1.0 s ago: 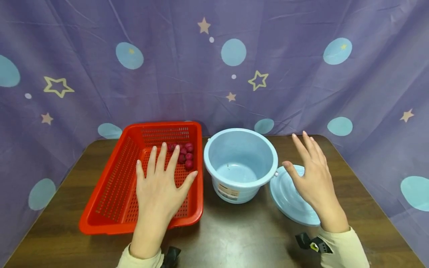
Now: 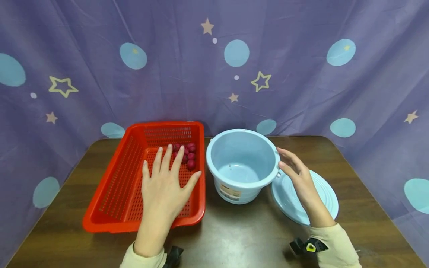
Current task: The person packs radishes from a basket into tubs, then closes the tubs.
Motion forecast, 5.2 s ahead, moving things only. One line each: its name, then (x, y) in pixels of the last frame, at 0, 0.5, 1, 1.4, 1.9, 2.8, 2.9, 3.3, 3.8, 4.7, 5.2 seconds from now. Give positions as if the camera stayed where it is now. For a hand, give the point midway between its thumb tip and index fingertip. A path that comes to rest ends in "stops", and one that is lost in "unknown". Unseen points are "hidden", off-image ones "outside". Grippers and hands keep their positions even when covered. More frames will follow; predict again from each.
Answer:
red radish: hidden hidden hidden hidden hidden hidden hidden (171, 145) (176, 144) (187, 140) (206, 137)
left hand: (187, 160) (194, 164) (193, 170) (186, 157) (183, 143) (173, 145) (173, 145) (174, 148) (172, 145) (184, 141) (202, 139)

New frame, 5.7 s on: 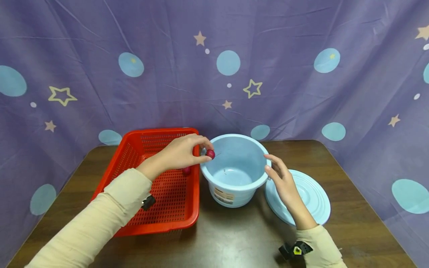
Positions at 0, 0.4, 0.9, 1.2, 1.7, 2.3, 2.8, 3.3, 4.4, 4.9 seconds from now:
red radish: (172, 161) (172, 161) (172, 161) (172, 161) (172, 161) (172, 161) (172, 161) (171, 161) (189, 149) (207, 147)
left hand: (207, 155) (206, 157) (194, 148) (182, 146) (169, 149) (165, 156) (169, 161) (169, 161) (186, 150) (204, 147)

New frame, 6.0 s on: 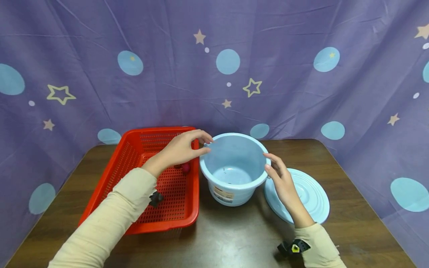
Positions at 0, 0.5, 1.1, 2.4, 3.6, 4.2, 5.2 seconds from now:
red radish: (224, 163) (227, 171) stops
red radish: (186, 167) (186, 167) (186, 167) (184, 164) (195, 144) (206, 153) (227, 181)
left hand: (207, 147) (185, 147) (182, 163) (180, 166) (192, 145) (200, 154) (192, 149)

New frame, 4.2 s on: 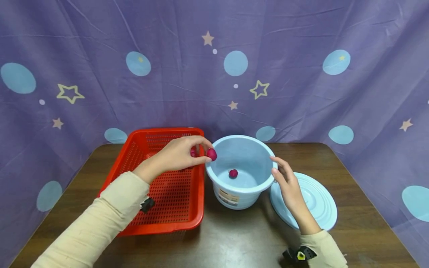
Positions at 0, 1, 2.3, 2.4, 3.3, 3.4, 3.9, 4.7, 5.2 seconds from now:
red radish: (212, 154) (234, 182) stops
red radish: (182, 165) (182, 165) (182, 165) (183, 164) (182, 160) (182, 157) (188, 155) (218, 153) (228, 162)
left hand: (206, 155) (198, 150) (180, 165) (180, 166) (178, 162) (179, 160) (184, 156) (214, 155) (225, 164)

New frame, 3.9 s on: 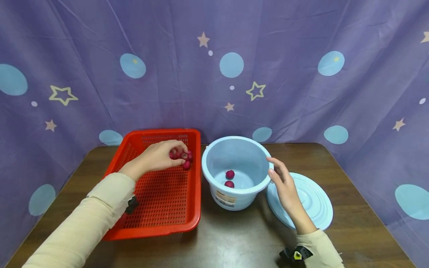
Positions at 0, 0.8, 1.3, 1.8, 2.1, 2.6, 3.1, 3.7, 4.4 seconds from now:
red radish: (184, 156) (214, 154) (225, 164) hidden hidden hidden hidden hidden hidden
left hand: (180, 157) (210, 156) (221, 165) (219, 162) (206, 152) (184, 150) (183, 158) (182, 164) (182, 166)

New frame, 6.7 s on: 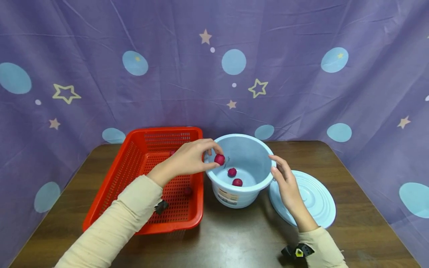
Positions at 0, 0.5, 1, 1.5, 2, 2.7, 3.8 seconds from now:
red radish: (219, 159) (225, 170) stops
red radish: (188, 191) (188, 191) (188, 191) (188, 191) (189, 190) (188, 188) (193, 154)
left hand: (216, 161) (210, 154) (193, 158) (185, 184) (183, 191) (181, 190) (188, 157)

